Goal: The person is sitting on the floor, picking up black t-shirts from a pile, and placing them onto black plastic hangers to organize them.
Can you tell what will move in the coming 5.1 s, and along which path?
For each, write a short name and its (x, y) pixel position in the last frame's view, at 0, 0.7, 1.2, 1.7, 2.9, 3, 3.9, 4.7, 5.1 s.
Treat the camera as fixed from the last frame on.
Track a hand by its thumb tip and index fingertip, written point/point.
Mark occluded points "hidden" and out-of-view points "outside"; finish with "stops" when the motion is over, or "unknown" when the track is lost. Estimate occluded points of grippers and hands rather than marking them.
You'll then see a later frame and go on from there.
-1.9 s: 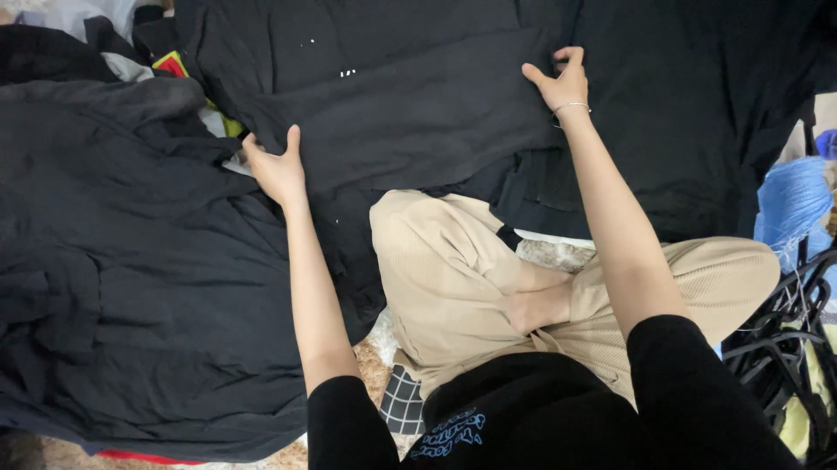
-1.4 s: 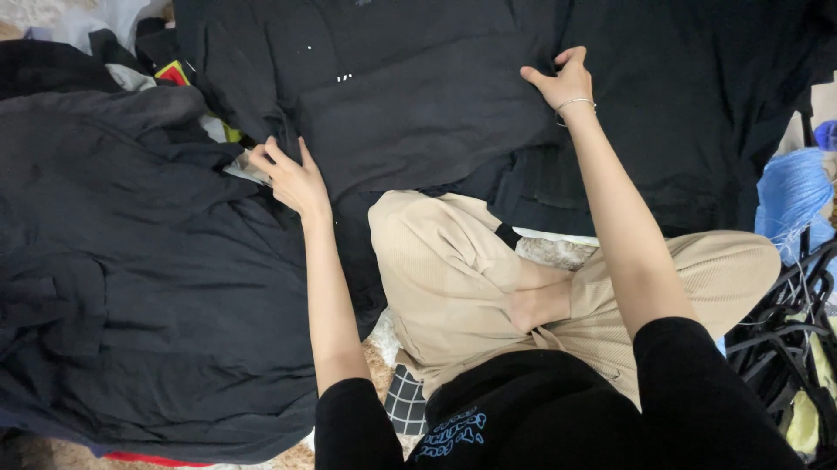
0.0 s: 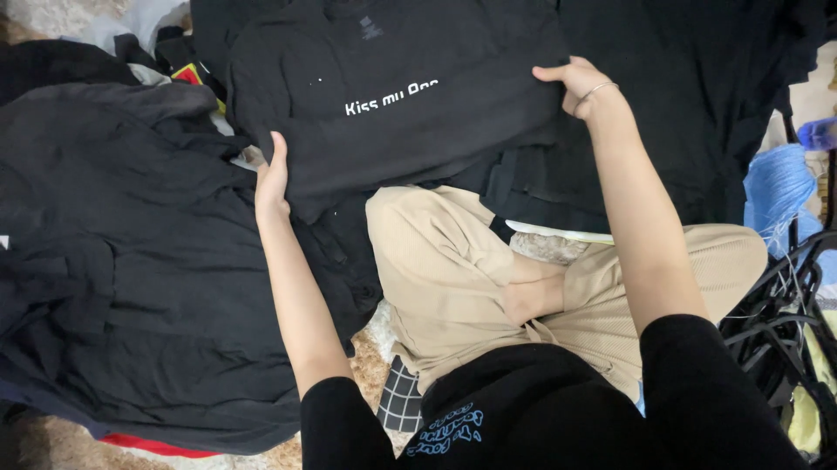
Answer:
black "Kiss my App" t-shirt: (399, 98) (404, 96) (399, 92) (369, 58) (407, 105) (413, 106) (615, 128) (635, 151) (637, 145)
left hand: (276, 134)/(278, 152) (277, 140)/(279, 142) (249, 146)/(252, 145) (204, 152)/(212, 129) (298, 174)/(277, 153) (301, 175)/(279, 154) (470, 128)/(457, 101) (514, 156)/(506, 133) (519, 145)/(508, 126)
right hand: (539, 74)/(555, 61) (551, 71)/(575, 76) (579, 33)/(563, 18) outside (552, 96)/(562, 68) (558, 98)/(570, 67) (796, 161)/(829, 145) (775, 204)/(783, 188) (769, 201)/(778, 184)

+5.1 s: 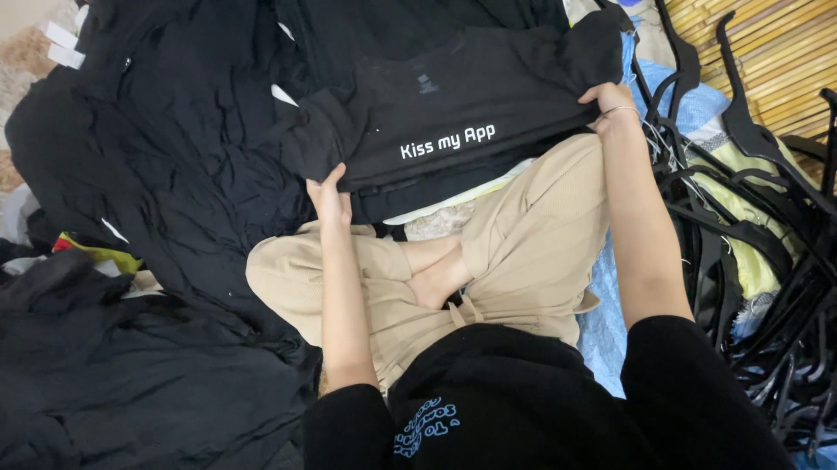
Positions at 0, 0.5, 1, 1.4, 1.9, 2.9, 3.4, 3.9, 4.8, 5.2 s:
black "Kiss my App" t-shirt: (445, 112) (441, 116) (443, 115) (444, 120) (448, 120) (451, 119) (451, 137) stops
left hand: (339, 168)/(323, 153) (339, 174)/(312, 168) (336, 162)/(318, 145) (397, 150)/(393, 133) (423, 158)/(366, 130) (438, 146)/(394, 102) (449, 143)/(395, 98) (435, 133)/(399, 105) (644, 200)/(654, 171) (705, 249)/(722, 231)
right hand: (587, 102)/(590, 81) (605, 100)/(605, 90) (595, 75)/(616, 59) (528, 100)/(533, 70) (503, 132)/(500, 104) (499, 130)/(497, 71) (497, 128)/(498, 63) (508, 114)/(518, 76) (642, 213)/(650, 184) (742, 257)/(757, 247)

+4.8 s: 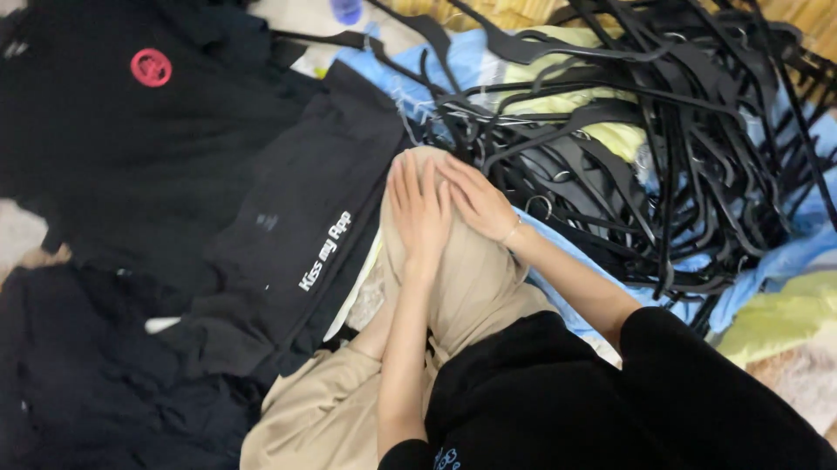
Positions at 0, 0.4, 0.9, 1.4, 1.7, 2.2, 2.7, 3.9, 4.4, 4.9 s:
black plastic hanger with metal hook: (543, 131) (543, 131) (613, 123) (625, 125) (626, 123) (623, 109) (630, 100) (608, 161) (567, 172) (501, 196)
left hand: (446, 181)/(431, 159) (521, 171)/(517, 150) (509, 183)/(514, 163) (531, 189)/(534, 182) (540, 186)/(539, 179) (531, 172)/(530, 161) (515, 155)/(518, 149) (550, 212)/(536, 208) (523, 224)/(527, 209) (475, 236)/(470, 225)
right hand: (456, 189)/(439, 167) (549, 154)/(548, 141) (602, 154)/(596, 117) (610, 146)/(609, 114) (611, 145)/(608, 117) (606, 130)/(603, 104) (598, 120)/(608, 100) (573, 169)/(580, 136) (550, 174)/(547, 146) (495, 192)/(486, 165)

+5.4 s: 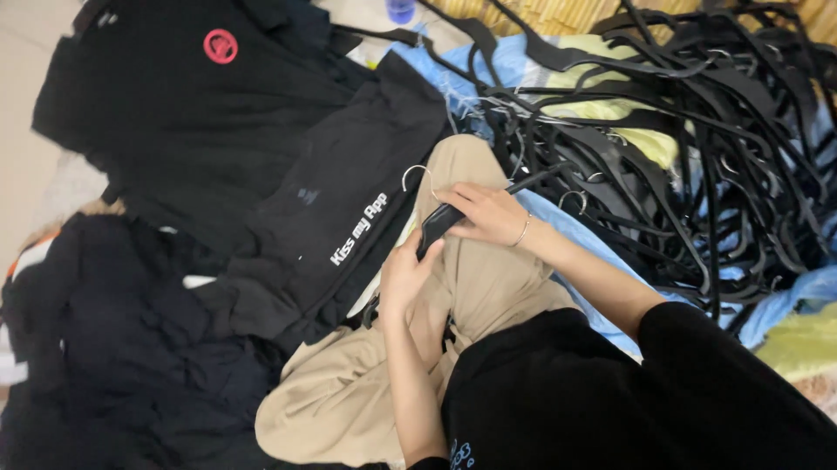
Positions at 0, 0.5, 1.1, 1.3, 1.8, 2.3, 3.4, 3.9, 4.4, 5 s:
black "Kiss my App" t-shirt: (332, 209) (332, 209) (332, 209) (332, 209) (332, 209) (323, 198) (328, 198) (321, 204) (319, 209) (315, 211)
black plastic hanger with metal hook: (445, 215) (352, 228) (319, 228) (314, 198) (319, 120) (327, 115) (319, 128) (313, 141) (311, 149) (307, 153)
left hand: (441, 242)/(427, 239) (366, 255)/(355, 263) (328, 267)/(317, 267) (314, 271)/(311, 272) (284, 261)/(246, 258) (265, 214)/(246, 213) (254, 220)/(253, 224) (253, 227)/(249, 229) (254, 223)/(250, 224) (259, 220)/(256, 221)
right hand: (448, 230)/(440, 197) (353, 237)/(337, 211) (320, 242)/(316, 216) (315, 211)/(311, 188) (314, 123)/(327, 107) (321, 118)/(339, 103) (311, 128)/(326, 114) (306, 143)/(319, 128) (306, 153)/(318, 137) (303, 156)/(312, 142)

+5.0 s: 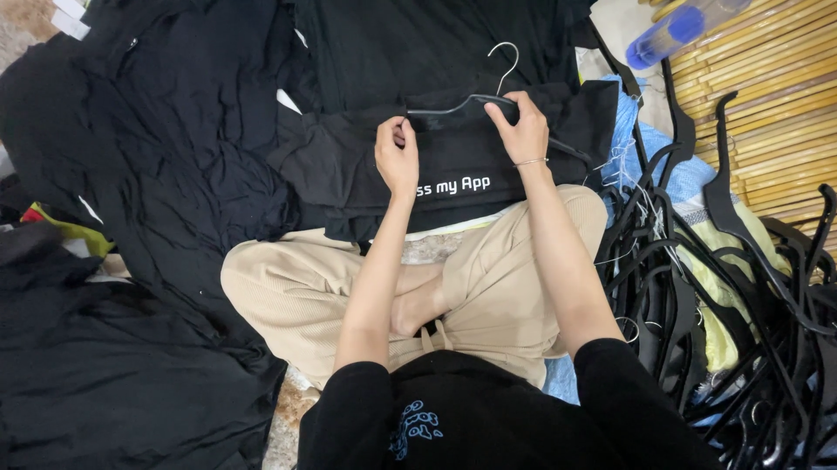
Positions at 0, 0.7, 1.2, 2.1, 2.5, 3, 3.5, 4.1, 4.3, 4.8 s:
black plastic hanger with metal hook: (492, 106) (460, 112) (457, 110) (436, 127) (440, 131) (432, 129) (399, 90) (382, 87) (374, 90) (377, 96)
left hand: (406, 122)/(403, 121) (418, 128)/(416, 125) (412, 126)/(403, 122) (415, 129)/(410, 133) (449, 148)/(440, 151) (413, 137)/(399, 118) (381, 111)/(365, 90) (370, 110)/(351, 89) (363, 112)/(343, 90) (363, 119)/(344, 104)
right hand: (487, 105)/(504, 101) (465, 125)/(471, 96) (462, 121)/(468, 90) (444, 141)/(440, 113) (447, 138)/(443, 108) (443, 136)/(441, 110) (471, 113)/(473, 95) (479, 106)/(499, 80) (487, 103)/(508, 82) (498, 102)/(518, 73)

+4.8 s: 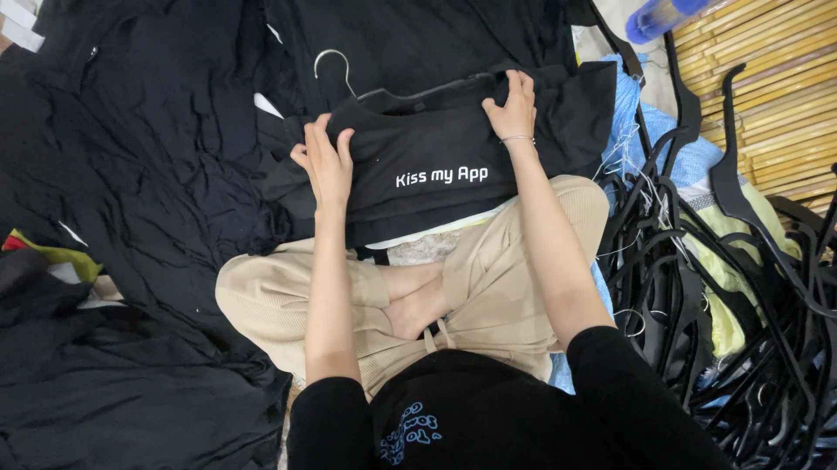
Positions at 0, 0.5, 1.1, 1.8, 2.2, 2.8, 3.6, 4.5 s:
black plastic hanger with metal hook: (365, 103) (364, 125) (368, 120) (362, 110) (369, 122) (363, 112) (376, 123) (386, 118)
left hand: (351, 129)/(330, 115) (358, 143)/(339, 130) (356, 139)/(337, 128) (340, 130)/(332, 123) (359, 141)/(344, 127) (346, 131)/(335, 126) (354, 135)/(346, 132) (351, 159)/(337, 148)
right hand: (489, 101)/(508, 70) (503, 81)/(507, 67) (496, 98)/(498, 88) (481, 97)/(491, 96) (488, 98)/(499, 99) (470, 101)/(468, 100) (445, 127)/(452, 119) (455, 116)/(465, 110)

